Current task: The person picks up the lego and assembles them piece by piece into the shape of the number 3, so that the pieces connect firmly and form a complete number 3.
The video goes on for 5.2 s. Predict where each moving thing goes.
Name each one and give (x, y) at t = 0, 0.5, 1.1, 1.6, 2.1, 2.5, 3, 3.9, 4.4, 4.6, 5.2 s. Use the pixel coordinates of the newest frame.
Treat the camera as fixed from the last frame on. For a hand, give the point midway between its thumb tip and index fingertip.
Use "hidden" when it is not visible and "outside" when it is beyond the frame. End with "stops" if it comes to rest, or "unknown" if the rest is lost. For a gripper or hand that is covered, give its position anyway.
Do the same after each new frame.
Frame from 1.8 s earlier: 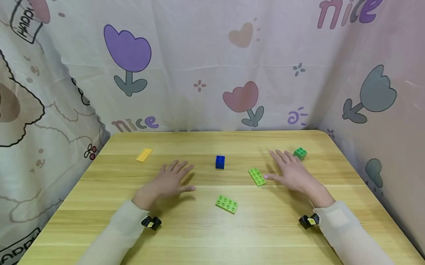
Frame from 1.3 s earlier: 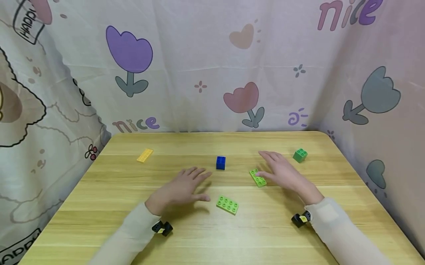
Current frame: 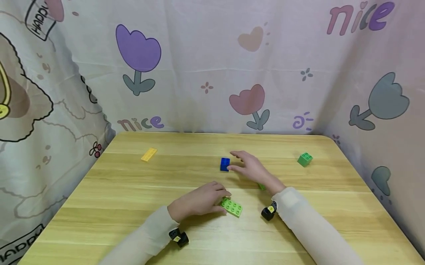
blue 2x2 lego brick: (225, 164) (225, 164) (225, 165) (227, 168) (232, 175) (233, 180) (235, 188) (236, 199) stops
right hand: (226, 160) (219, 162) (219, 164) (220, 168) (225, 176) (227, 181) (229, 189) (230, 200) (230, 202) stops

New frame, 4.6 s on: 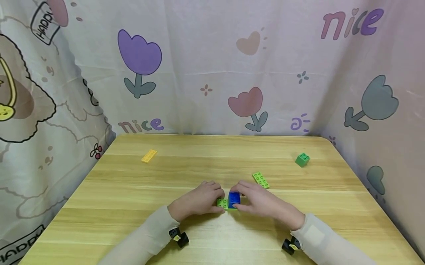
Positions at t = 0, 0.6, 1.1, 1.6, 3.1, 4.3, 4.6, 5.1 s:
left hand: (219, 208) (218, 209) (218, 209) (223, 207) (226, 202) stops
right hand: (228, 202) (226, 203) (228, 204) (227, 204) (238, 188) (259, 182) stops

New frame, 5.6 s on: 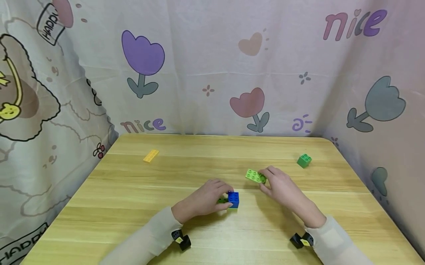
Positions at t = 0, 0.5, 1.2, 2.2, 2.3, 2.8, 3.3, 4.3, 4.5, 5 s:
lime green 2x4 lego plate: (256, 177) (249, 180) (240, 192) (230, 194) stops
right hand: (256, 180) (249, 184) (240, 195) (230, 198) stops

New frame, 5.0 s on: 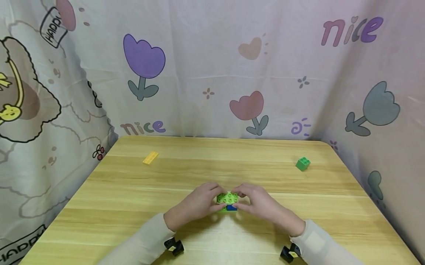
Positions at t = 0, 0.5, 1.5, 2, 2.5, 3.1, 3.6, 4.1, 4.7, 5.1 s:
right hand: (228, 202) (228, 200) (265, 175) (283, 167) (296, 163) (303, 161) (302, 163) (303, 164) (301, 163) (298, 163)

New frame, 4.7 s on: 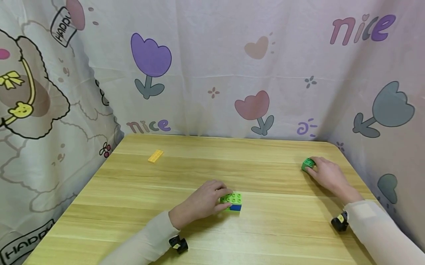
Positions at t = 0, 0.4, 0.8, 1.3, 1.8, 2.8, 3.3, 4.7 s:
green 2x2 lego brick: (308, 165) (304, 164) (299, 163) (290, 165) (279, 167) (253, 182) (244, 189) (237, 193)
right hand: (307, 164) (303, 164) (297, 163) (287, 165) (277, 169) (248, 184) (239, 192) (232, 195)

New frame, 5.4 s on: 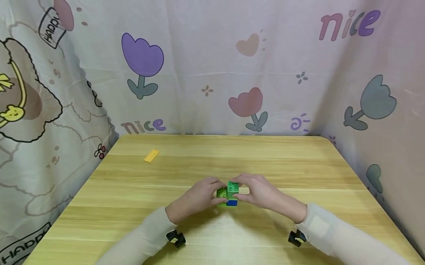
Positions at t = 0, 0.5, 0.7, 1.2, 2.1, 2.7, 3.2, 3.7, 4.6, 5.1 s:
left hand: (223, 197) (227, 190) (228, 191) (228, 192) (228, 191) (214, 176) (195, 162) (178, 155) (154, 152) (148, 153)

